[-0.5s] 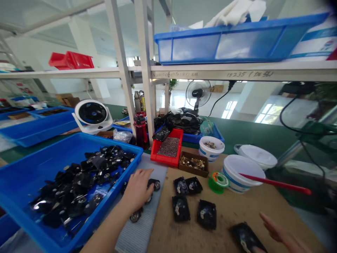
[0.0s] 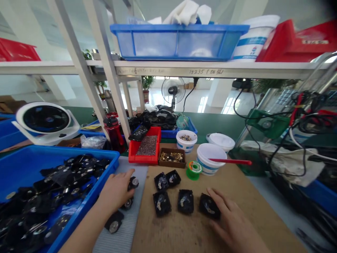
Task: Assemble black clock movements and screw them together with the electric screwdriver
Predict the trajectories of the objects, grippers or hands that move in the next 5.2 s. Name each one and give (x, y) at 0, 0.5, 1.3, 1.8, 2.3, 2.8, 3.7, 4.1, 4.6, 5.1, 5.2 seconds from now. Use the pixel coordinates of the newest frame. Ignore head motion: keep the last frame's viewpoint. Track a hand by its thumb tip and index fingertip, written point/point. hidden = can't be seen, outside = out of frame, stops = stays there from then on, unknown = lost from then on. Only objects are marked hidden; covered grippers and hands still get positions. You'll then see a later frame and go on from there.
black clock movement cover with metal disc: (133, 183) (208, 241) (212, 202) (208, 201) (208, 203) (208, 195) stops
black clock movement cover with metal disc: (127, 203) (127, 203) (127, 203) (127, 203) (127, 203) (127, 201) (173, 225) (185, 197) (186, 195) (179, 191) (179, 191)
black clock movement cover with metal disc: (114, 222) (114, 222) (114, 222) (114, 222) (114, 222) (114, 222) (114, 222) (114, 222) (114, 221) (113, 226) (110, 229)
black clock movement case with gears: (209, 206) (211, 204) (208, 205) (207, 205) (206, 207) (207, 198) stops
black clock movement case with gears: (185, 201) (185, 201) hidden hidden hidden (182, 201) (186, 200) (183, 201) (185, 199) (177, 193) (177, 193)
black clock movement case with gears: (162, 203) (162, 203) (162, 203) (162, 203) (162, 203) (162, 203) (162, 203) (162, 203) (162, 203) (160, 207) (167, 212)
left hand: (135, 188)/(138, 174) (186, 246)/(200, 218) (206, 210)/(206, 193) (207, 208)/(204, 194) (200, 215)/(197, 187) (116, 211)/(131, 192) (147, 246)/(163, 216) (147, 242)/(152, 220) (106, 236)/(114, 211) (97, 239)/(112, 218) (100, 244)/(113, 221)
right hand: (214, 218)/(206, 192) (208, 240)/(207, 236) (216, 213)/(212, 210) (215, 211)/(210, 209) (215, 208)/(210, 204) (186, 213)/(186, 188) (176, 237)/(177, 229) (189, 206)/(188, 204) (196, 199)/(193, 193) (169, 215)/(158, 192) (176, 220)/(161, 197)

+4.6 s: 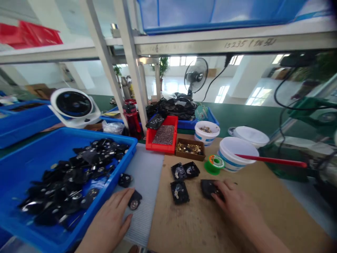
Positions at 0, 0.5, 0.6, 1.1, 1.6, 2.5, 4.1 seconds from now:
black clock movement cover with metal disc: (134, 200) (133, 204) (131, 207) (188, 214) (192, 200) (212, 205) (212, 205)
black clock movement cover with metal disc: (125, 180) (125, 180) (125, 180) (125, 180) (125, 180) (127, 183) (189, 207)
black clock movement case with gears: (180, 192) (177, 194) (184, 200) (193, 198) (191, 203) (211, 208) (211, 208)
black clock movement case with gears: (191, 170) (191, 170) (191, 170) (191, 170) (191, 170) (188, 169) (187, 210)
left hand: (128, 211)/(133, 191) (120, 213)/(132, 197) (123, 217)/(132, 200) (168, 236)/(176, 203) (182, 209)/(188, 200) (119, 180)/(129, 171) (167, 217)/(180, 199)
right hand: (215, 193)/(213, 187) (185, 203)/(175, 180) (193, 209)/(179, 186) (190, 225)/(189, 220) (199, 209)/(194, 204) (194, 174)/(189, 157) (198, 223)/(192, 217)

